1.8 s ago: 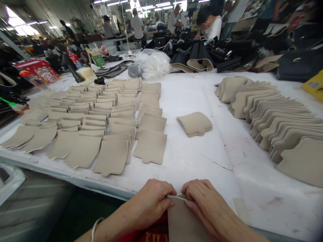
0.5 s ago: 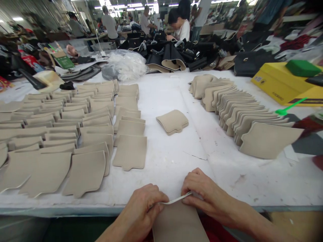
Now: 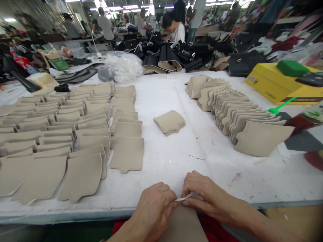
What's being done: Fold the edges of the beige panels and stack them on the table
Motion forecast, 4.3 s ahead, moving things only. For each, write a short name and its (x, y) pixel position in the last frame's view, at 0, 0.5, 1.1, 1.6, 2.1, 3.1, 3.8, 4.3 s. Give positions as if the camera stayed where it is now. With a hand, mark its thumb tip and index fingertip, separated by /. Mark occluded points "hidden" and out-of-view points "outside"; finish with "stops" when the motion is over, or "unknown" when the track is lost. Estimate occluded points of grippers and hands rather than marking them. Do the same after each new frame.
beige panel: (184, 225) (180, 225) (178, 224) (171, 190) (170, 162) (167, 119) stops
beige panel: (128, 154) (128, 154) (128, 154) (128, 154) (129, 154) (161, 201) (160, 214) (161, 219)
left hand: (174, 200)/(174, 210) (173, 201)/(172, 210) (158, 197)/(157, 207) (153, 184)/(154, 188) (130, 171)/(135, 158) (153, 181)/(155, 189) (159, 189)/(157, 194) (155, 191)/(157, 195)
right hand: (183, 199)/(186, 201) (181, 198)/(183, 203) (173, 203)/(172, 201) (184, 177)/(193, 190) unknown

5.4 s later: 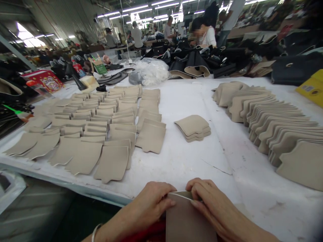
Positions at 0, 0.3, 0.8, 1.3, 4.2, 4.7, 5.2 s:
beige panel: (188, 220) (189, 214) (188, 234) (195, 238) (224, 149) (194, 120) (194, 120)
beige panel: (153, 137) (153, 137) (153, 137) (153, 137) (152, 135) (159, 145) (175, 184)
left hand: (175, 207)/(178, 207) (172, 196)/(172, 202) (174, 212)/(169, 220) (182, 212)/(185, 226) (143, 156)/(156, 144) (160, 158)/(166, 154) (163, 166)/(170, 163)
right hand: (194, 198)/(195, 206) (190, 187)/(188, 192) (190, 205)/(191, 214) (197, 211)/(198, 214) (228, 141)/(221, 138) (184, 136)/(182, 133) (184, 169)/(184, 169)

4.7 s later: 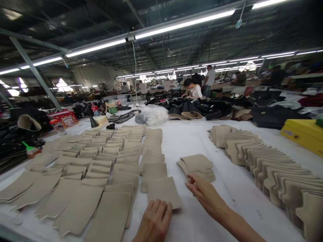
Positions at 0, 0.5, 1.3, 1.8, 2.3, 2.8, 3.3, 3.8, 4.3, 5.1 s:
beige panel: (164, 194) outside outside outside outside outside outside outside outside outside
left hand: (165, 212)/(171, 205) (169, 224)/(176, 219) outside unknown
right hand: (188, 182)/(186, 178) (193, 229)/(193, 229) outside unknown

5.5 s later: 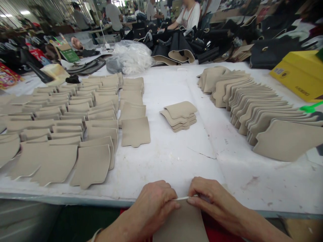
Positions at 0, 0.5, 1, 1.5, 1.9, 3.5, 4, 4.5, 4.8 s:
beige panel: (183, 224) (179, 226) (173, 227) (172, 226) (175, 218) (195, 164) (188, 117) (181, 116) (181, 116)
beige panel: (136, 132) (136, 132) (136, 132) (136, 132) (136, 132) (136, 132) (137, 131) (164, 175) (168, 193)
left hand: (177, 203)/(175, 211) (167, 206)/(165, 213) (164, 201)/(158, 213) (162, 199)/(160, 211) (165, 199)/(166, 201) (150, 155)/(153, 146) (139, 143)/(145, 138) (173, 192)/(174, 177) (159, 170)/(163, 175)
right hand: (189, 197)/(195, 205) (180, 202)/(183, 213) (168, 202)/(169, 209) (168, 199)/(172, 210) (185, 196)/(192, 211) (211, 153)/(222, 167) (178, 93)/(184, 97) (175, 159)/(171, 159) (176, 167)/(173, 169)

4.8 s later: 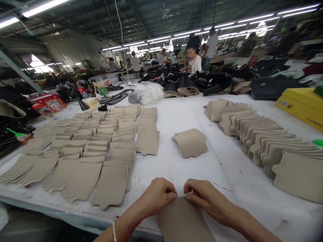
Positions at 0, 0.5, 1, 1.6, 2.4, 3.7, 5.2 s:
beige panel: (184, 220) (184, 234) outside (177, 207) outside outside outside
left hand: (173, 196)/(178, 201) (182, 206)/(180, 211) (185, 213)/(181, 218) (176, 189)/(175, 195) (174, 234)/(173, 236) (186, 240)/outside (172, 231)/outside
right hand: (190, 195)/(187, 196) (191, 216)/(177, 210) (189, 218)/(185, 217) (187, 231)/(194, 224) (192, 229)/(187, 235) (198, 241)/(195, 237) (202, 235)/outside

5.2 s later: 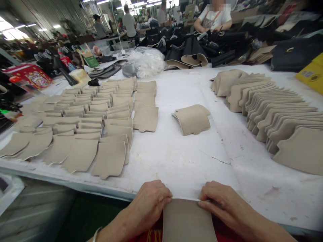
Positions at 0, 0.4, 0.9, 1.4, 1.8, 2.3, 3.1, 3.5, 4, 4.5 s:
beige panel: (188, 222) (181, 221) (201, 172) (217, 132) (203, 118) stops
beige panel: (146, 120) (146, 120) (146, 120) (146, 119) (155, 137) (175, 184) (178, 202) (179, 209) (172, 206) (179, 213)
left hand: (169, 197)/(170, 205) (167, 198)/(171, 197) unknown
right hand: (197, 200)/(202, 208) (171, 198)/(175, 205) unknown

